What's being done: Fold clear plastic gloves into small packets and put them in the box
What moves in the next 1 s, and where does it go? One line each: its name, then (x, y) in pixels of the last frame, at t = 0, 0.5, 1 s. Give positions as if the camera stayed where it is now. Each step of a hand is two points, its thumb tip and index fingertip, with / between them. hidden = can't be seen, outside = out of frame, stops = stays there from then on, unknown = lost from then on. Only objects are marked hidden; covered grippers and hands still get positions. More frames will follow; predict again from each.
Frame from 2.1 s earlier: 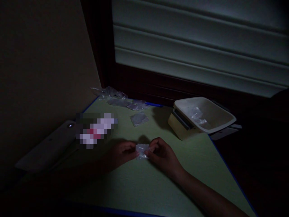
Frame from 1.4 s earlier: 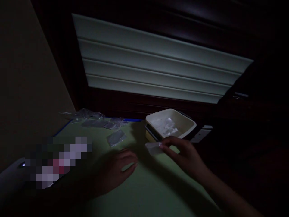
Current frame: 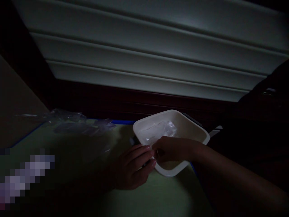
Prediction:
left hand: (146, 169)/(153, 164) (109, 187)/(119, 176) (67, 182)/(76, 179)
right hand: (162, 159)/(160, 164) (152, 134)/(149, 130) (95, 161)/(95, 157)

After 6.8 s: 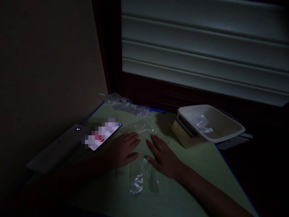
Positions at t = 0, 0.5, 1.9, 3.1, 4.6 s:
clear plastic glove: (144, 156) (150, 154) (145, 147) (147, 149) (145, 158)
left hand: (138, 154)/(141, 143) (135, 160)/(138, 140) (130, 155)/(131, 159) (133, 168)/(133, 167) (134, 167)/(135, 160)
right hand: (148, 158)/(147, 141) (176, 159)/(171, 142) (143, 157)/(142, 162) (140, 188)/(138, 186) (146, 159)/(142, 156)

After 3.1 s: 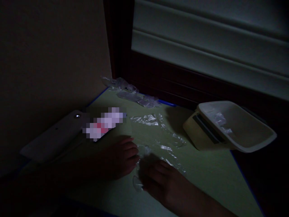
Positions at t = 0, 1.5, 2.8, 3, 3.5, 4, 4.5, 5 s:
clear plastic glove: (153, 145) (151, 154) (152, 152) (151, 151) (152, 146) (154, 152) (155, 150) (153, 144)
left hand: (136, 163)/(137, 162) (138, 163)/(139, 155) (135, 169)/(137, 168) (135, 169)/(139, 167) (137, 175)/(137, 170) (141, 175)/(144, 166) (142, 179)/(145, 169) (142, 180)/(144, 172)
right hand: (144, 186)/(142, 183) (152, 156)/(147, 151) (154, 148)/(152, 149) (156, 151)/(152, 149) (147, 162)/(142, 157) (165, 194)/(156, 188) (158, 195)/(152, 189) (161, 164)/(158, 158)

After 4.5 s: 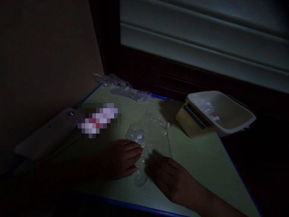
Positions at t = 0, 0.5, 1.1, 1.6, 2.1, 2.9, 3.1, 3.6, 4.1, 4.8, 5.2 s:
clear plastic glove: (149, 141) (148, 135) (148, 136) (151, 140) (153, 141) (152, 141) (152, 140) (150, 142) (152, 148) (152, 153) (150, 152)
left hand: (139, 167)/(141, 159) (138, 168)/(141, 162) (138, 167)/(140, 163) (138, 166)/(139, 159) (146, 173)/(146, 166) (146, 172)/(145, 168) (146, 172)/(149, 168) (147, 174)/(148, 167) (142, 163)/(140, 152) (141, 151)/(139, 147) (138, 129)/(143, 120)
right hand: (153, 179)/(148, 175) (155, 152)/(153, 147) (150, 152)/(144, 152) (164, 158)/(153, 153) (174, 172)/(163, 165) (162, 155)/(159, 149) (162, 153)/(157, 150) (170, 149)/(165, 145) (171, 151)/(163, 146) (169, 143)/(161, 136) (162, 133)/(161, 125)

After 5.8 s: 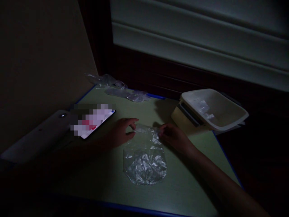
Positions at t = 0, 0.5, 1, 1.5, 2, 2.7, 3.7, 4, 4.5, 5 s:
left hand: (133, 131)/(138, 122) (133, 130)/(135, 132) (131, 134)/(134, 137) (132, 139)/(134, 140) (130, 140)/(131, 142) (133, 141)/(134, 139) (135, 141)/(137, 142) (136, 143)/(136, 145) (135, 144)/(136, 148) (128, 154)/(132, 156)
right hand: (159, 134)/(160, 132) (161, 135)/(160, 137) (165, 143)/(156, 142) (152, 148)/(142, 140) (164, 139)/(158, 136) (160, 144)/(158, 137) (164, 147)/(161, 148) (166, 148)/(162, 150) (151, 164)/(144, 150) (162, 167)/(154, 156)

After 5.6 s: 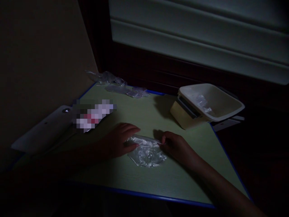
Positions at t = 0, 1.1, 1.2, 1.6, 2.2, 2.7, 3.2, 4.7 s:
clear plastic glove: (147, 151) (146, 154) (146, 154) (141, 153) (142, 156) (144, 149) (146, 149) (146, 145)
left hand: (136, 143)/(139, 132) (132, 145)/(135, 149) (132, 147)/(134, 151) (134, 151)/(134, 154) (122, 181)/(136, 161) (140, 187)/(145, 173) (139, 159)/(140, 159) (141, 147)/(136, 148)
right hand: (161, 144)/(163, 146) (162, 149)/(157, 151) (161, 150)/(156, 151) (151, 170)/(145, 150) (157, 188)/(150, 155) (153, 166)/(144, 160) (154, 166)/(147, 158) (153, 160)/(142, 155)

